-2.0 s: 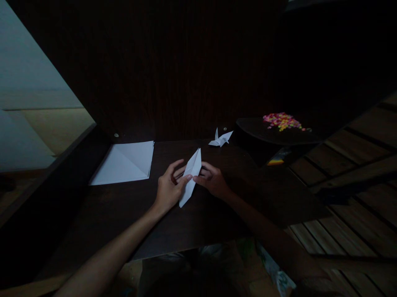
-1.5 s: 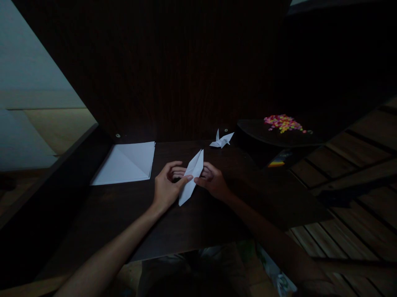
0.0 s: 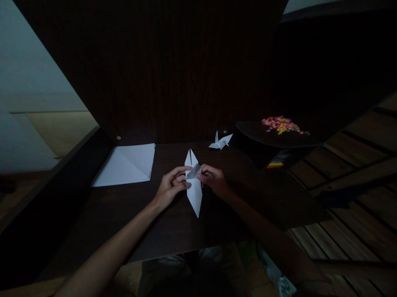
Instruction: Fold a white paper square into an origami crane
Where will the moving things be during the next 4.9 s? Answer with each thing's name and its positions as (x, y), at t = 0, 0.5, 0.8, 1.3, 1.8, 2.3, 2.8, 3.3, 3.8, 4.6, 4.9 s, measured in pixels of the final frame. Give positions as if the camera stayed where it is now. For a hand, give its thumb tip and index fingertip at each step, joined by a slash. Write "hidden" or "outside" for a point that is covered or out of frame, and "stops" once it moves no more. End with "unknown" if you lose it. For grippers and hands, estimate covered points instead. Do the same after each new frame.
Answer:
partly folded white origami paper: (194, 181) (193, 181) (193, 178) (191, 167) (193, 164) (195, 165) stops
right hand: (198, 177)/(198, 177) (196, 175)/(202, 172) (196, 184)/(195, 171) (197, 177)/(194, 176) (200, 176)/(195, 176) (197, 177)/(200, 169) (197, 175)/(203, 165) (197, 175)/(201, 167) (196, 176)/(201, 168) (196, 177)/(199, 172) (197, 175)/(199, 172)

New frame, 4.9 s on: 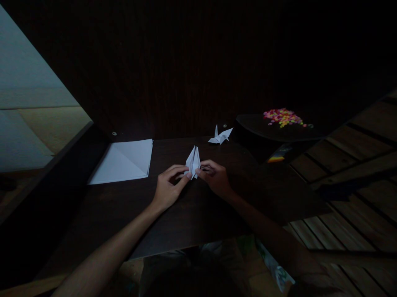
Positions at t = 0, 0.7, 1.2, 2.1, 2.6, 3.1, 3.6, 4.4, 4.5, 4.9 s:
partly folded white origami paper: (193, 163) (192, 163) (190, 164) (191, 179) (193, 168) (192, 164) stops
left hand: (191, 175)/(191, 171) (194, 178)/(188, 170) (189, 174)/(181, 162) (184, 177)/(192, 164) (188, 178)/(186, 166) (190, 176)/(186, 163) (190, 175)/(185, 161) (184, 169)/(189, 170) (185, 170)/(188, 169) (192, 176)/(189, 168)
right hand: (196, 171)/(198, 168) (195, 171)/(196, 170) (194, 174)/(195, 165) (200, 177)/(195, 169) (197, 174)/(202, 169) (195, 175)/(200, 166) (194, 178)/(196, 168) (194, 178)/(191, 175) stops

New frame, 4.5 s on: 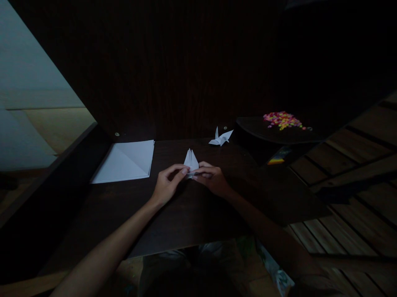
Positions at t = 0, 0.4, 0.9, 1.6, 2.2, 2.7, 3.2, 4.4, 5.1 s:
partly folded white origami paper: (191, 165) (192, 163) (191, 163) (191, 166) (190, 172) (190, 171) (191, 169) (190, 174) (190, 174)
left hand: (186, 170)/(189, 170) (193, 177)/(190, 168) (192, 177)/(190, 174) (192, 177)/(192, 173) (189, 172)/(187, 173) (191, 175)/(186, 171) (186, 169)/(187, 166) (185, 178)/(186, 178) (185, 178)/(189, 179)
right hand: (194, 178)/(192, 176) (193, 178)/(193, 174) (195, 177)/(194, 173) (197, 176)/(194, 173) (195, 174)/(192, 173) (194, 175)/(199, 171) (196, 169)/(197, 169) (194, 178)/(194, 178) (194, 178)/(192, 180)

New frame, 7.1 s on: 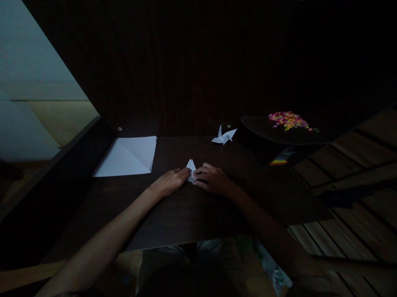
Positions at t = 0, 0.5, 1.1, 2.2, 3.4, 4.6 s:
left hand: (182, 179)/(189, 179) (184, 183)/(189, 181) (186, 177)/(186, 174) (186, 175)/(182, 174) (188, 177)/(190, 178) (188, 177)/(189, 177)

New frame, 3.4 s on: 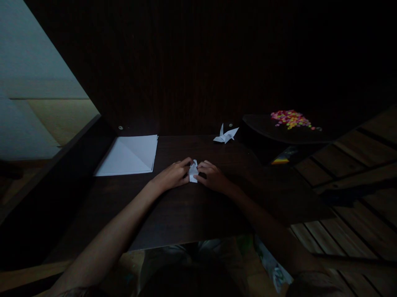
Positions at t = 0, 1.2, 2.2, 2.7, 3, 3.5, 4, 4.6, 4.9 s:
left hand: (190, 177)/(191, 177) (189, 176)/(191, 176) (191, 177)/(190, 179) (191, 176)/(189, 167) (191, 176)/(188, 169) (193, 179)/(192, 170) (190, 175)/(190, 164) (183, 171)/(189, 162) (188, 176)/(196, 166)
right hand: (195, 176)/(196, 177) (195, 176)/(197, 177) (194, 180)/(195, 181) (194, 178)/(196, 160) (194, 177)/(198, 157) (194, 180)/(196, 176) (196, 174)/(200, 158) (198, 173)/(196, 159) (198, 176)/(192, 169)

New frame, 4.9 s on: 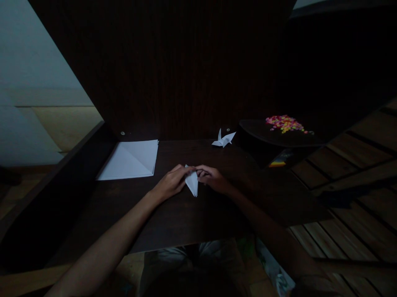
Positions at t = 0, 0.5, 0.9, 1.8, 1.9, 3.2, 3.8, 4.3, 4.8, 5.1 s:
left hand: (188, 179)/(195, 169) (184, 185)/(193, 168) (190, 180)/(191, 180) (190, 177)/(191, 173) (190, 177)/(192, 176) (193, 181)/(194, 168) (196, 187)/(191, 171) (193, 177)/(191, 178) (195, 178)/(193, 180) (194, 174)/(192, 176)
right hand: (197, 179)/(192, 172) (197, 183)/(194, 180) (195, 178)/(196, 180) (195, 178)/(195, 166) (195, 178)/(195, 170) (195, 176)/(194, 174) (193, 180)/(194, 174) (196, 178)/(194, 174) (195, 177)/(195, 179) (197, 173)/(197, 166)

